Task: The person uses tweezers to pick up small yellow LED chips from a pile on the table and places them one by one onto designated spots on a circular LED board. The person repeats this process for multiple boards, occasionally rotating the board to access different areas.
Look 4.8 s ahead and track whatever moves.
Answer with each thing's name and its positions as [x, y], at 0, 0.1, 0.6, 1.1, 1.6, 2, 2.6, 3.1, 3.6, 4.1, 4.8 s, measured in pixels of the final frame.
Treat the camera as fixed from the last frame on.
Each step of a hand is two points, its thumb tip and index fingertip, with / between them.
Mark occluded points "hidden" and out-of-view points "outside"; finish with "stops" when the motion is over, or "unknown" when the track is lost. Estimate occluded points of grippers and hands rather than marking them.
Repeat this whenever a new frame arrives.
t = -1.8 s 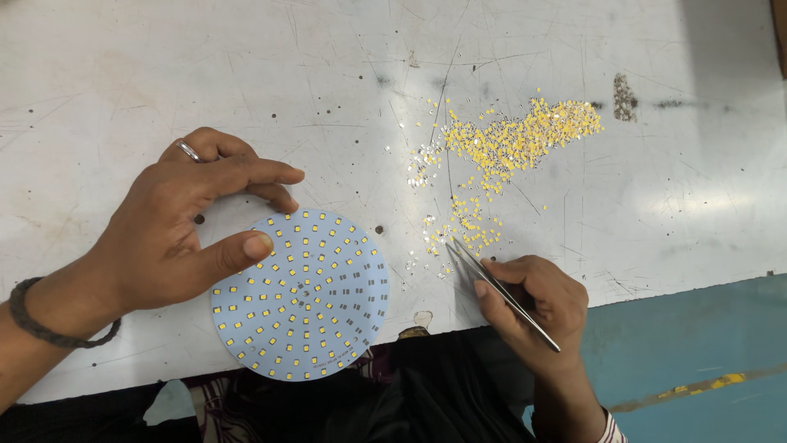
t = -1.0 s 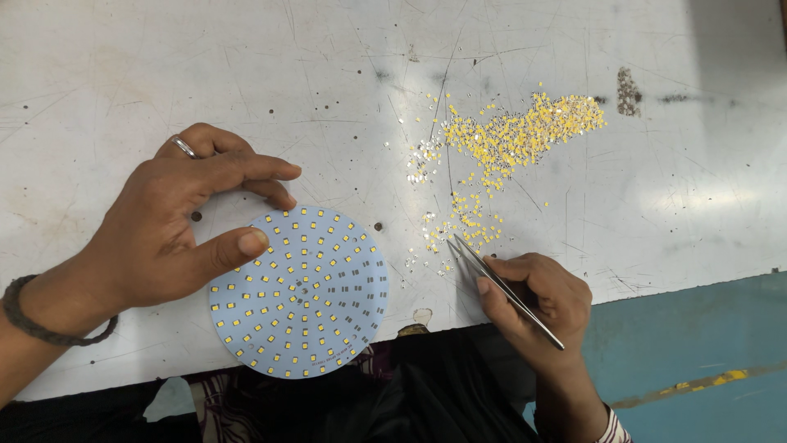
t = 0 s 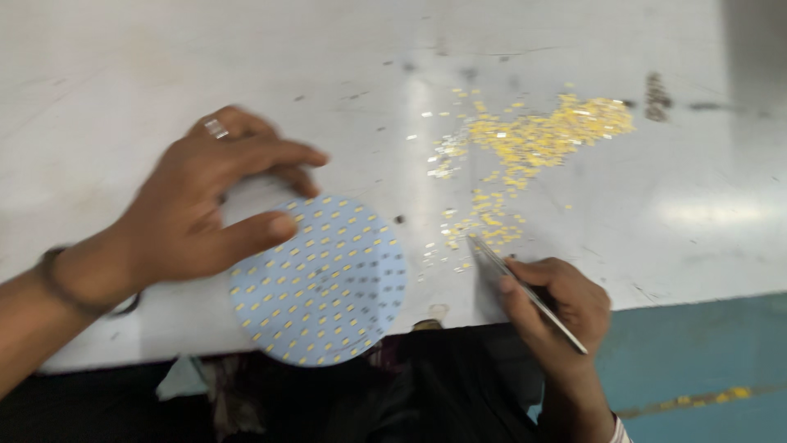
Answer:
metal tweezers: [530, 295] [523, 304] [435, 305] [428, 311] [538, 278] [535, 317] [529, 316] [526, 313] [523, 314] [416, 359] [452, 339]
left hand: [300, 229]/[321, 165] [304, 230]/[323, 170] [321, 248]/[337, 179] [327, 251]/[343, 178] [316, 242]/[335, 173] [310, 239]/[334, 165] [309, 242]/[333, 168] [311, 241]/[333, 166] [312, 239]/[333, 167] [316, 244]/[331, 178] [313, 230]/[328, 165]
right hand: [505, 276]/[516, 267] [493, 279]/[506, 271] [408, 310]/[408, 289] [396, 314]/[400, 294] [516, 257]/[521, 248] [507, 299]/[522, 290] [500, 302]/[514, 294] [498, 300]/[515, 290] [493, 297]/[511, 291] [389, 339]/[406, 333] [419, 323]/[434, 308]

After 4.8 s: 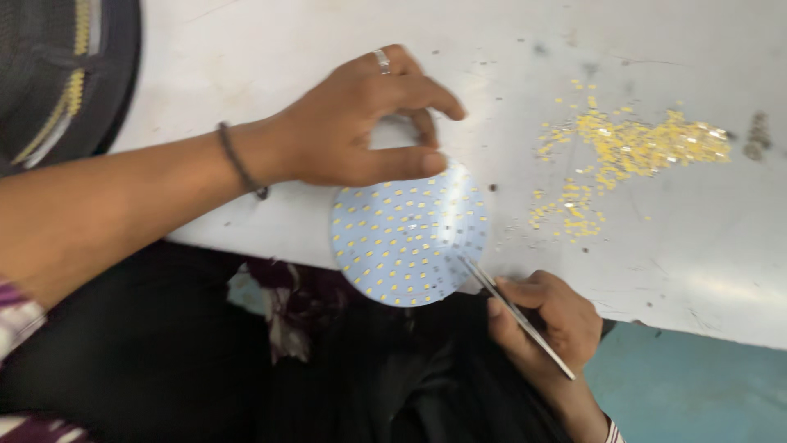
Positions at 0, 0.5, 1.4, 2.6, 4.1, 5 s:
metal tweezers: [519, 319] [620, 314] [609, 310] [516, 340] [500, 323] [586, 301]
left hand: [438, 175]/[457, 121] [430, 170]/[450, 113] [428, 172]/[449, 116] [425, 167]/[440, 121] [425, 172]/[432, 124] [427, 172]/[448, 118]
right hand: [489, 297]/[507, 287] [596, 287]/[608, 290] [584, 284]/[601, 285] [490, 320]/[505, 313] [472, 303]/[490, 297] [561, 280]/[577, 273]

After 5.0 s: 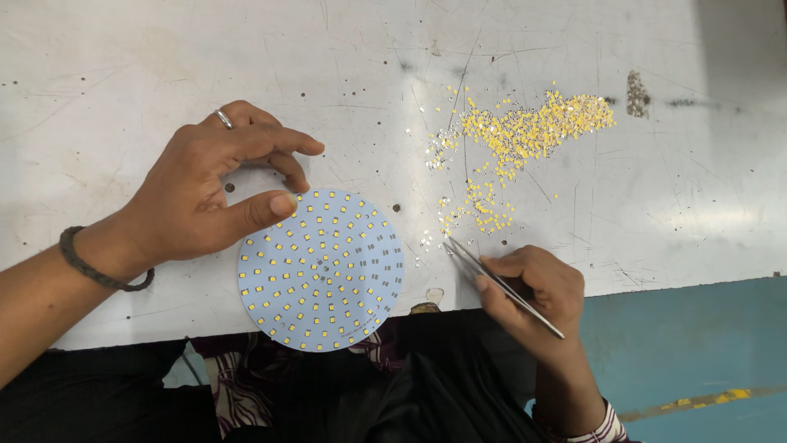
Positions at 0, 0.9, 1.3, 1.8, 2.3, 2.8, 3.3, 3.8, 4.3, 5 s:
metal tweezers: [505, 288] [430, 330] [442, 351] [498, 299] [512, 284] [491, 278] [469, 315] [444, 316] [488, 283] [490, 282]
left hand: [295, 218]/[314, 157] [296, 215]/[305, 162] [291, 216]/[294, 167] [289, 209]/[304, 152] stops
right hand: [480, 274]/[492, 264] [403, 322]/[414, 309] [416, 331]/[436, 332] [469, 267]/[479, 265] [483, 265]/[494, 259] [463, 266]/[478, 255] [436, 309]/[446, 298] [417, 315]/[424, 301] [458, 279]/[472, 265] [460, 276]/[471, 262]

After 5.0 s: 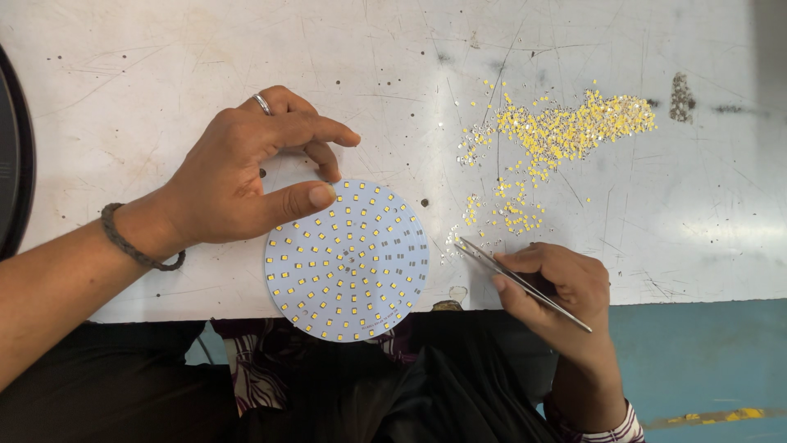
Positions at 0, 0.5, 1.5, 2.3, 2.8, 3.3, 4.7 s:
metal tweezers: [525, 284] [497, 328] [537, 289] [531, 291] [492, 314] [556, 283] [472, 309]
right hand: [494, 276]/[506, 263] [467, 323]/[478, 309] [505, 281]/[518, 269] [501, 278]/[509, 267] [461, 313]/[467, 294] [526, 271]/[538, 260] [447, 310]/[453, 292]

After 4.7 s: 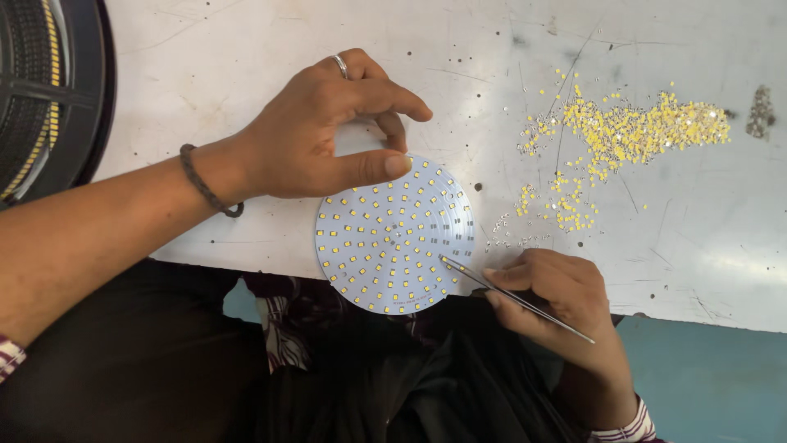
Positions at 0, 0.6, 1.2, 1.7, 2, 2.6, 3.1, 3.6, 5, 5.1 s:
metal tweezers: [518, 300] [578, 286] [610, 271] [599, 279] [493, 305] [533, 305] [579, 273] [582, 272] [517, 271] [569, 272]
left hand: [407, 180]/[424, 125] [407, 178]/[431, 117] [413, 193]/[445, 126] [426, 193]/[456, 126] [430, 203]/[450, 144] [425, 200]/[454, 134] stops
right hand: [491, 298]/[501, 280] [545, 273]/[556, 262] [582, 254]/[593, 245] [568, 257]/[575, 245] [464, 296]/[476, 280] [493, 279]/[509, 271] [555, 250]/[569, 246] [554, 249]/[569, 243] [489, 274]/[496, 256] [528, 258]/[533, 242]

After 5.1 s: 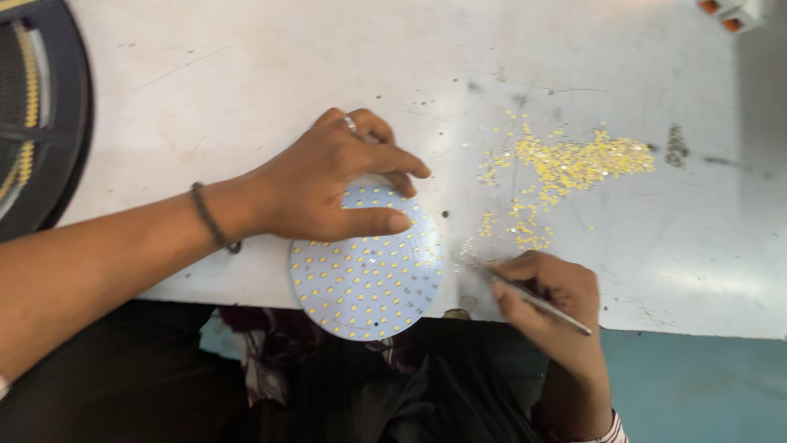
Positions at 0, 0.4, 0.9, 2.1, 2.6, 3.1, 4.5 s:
metal tweezers: [532, 298] [547, 286] [544, 281] [546, 282] [495, 302] [487, 306] [548, 282]
right hand: [496, 286]/[499, 272] [521, 272]/[528, 262] [518, 271]/[526, 261] [522, 271]/[531, 260] [470, 307]/[475, 290] [462, 311]/[466, 293] [523, 269]/[531, 261]

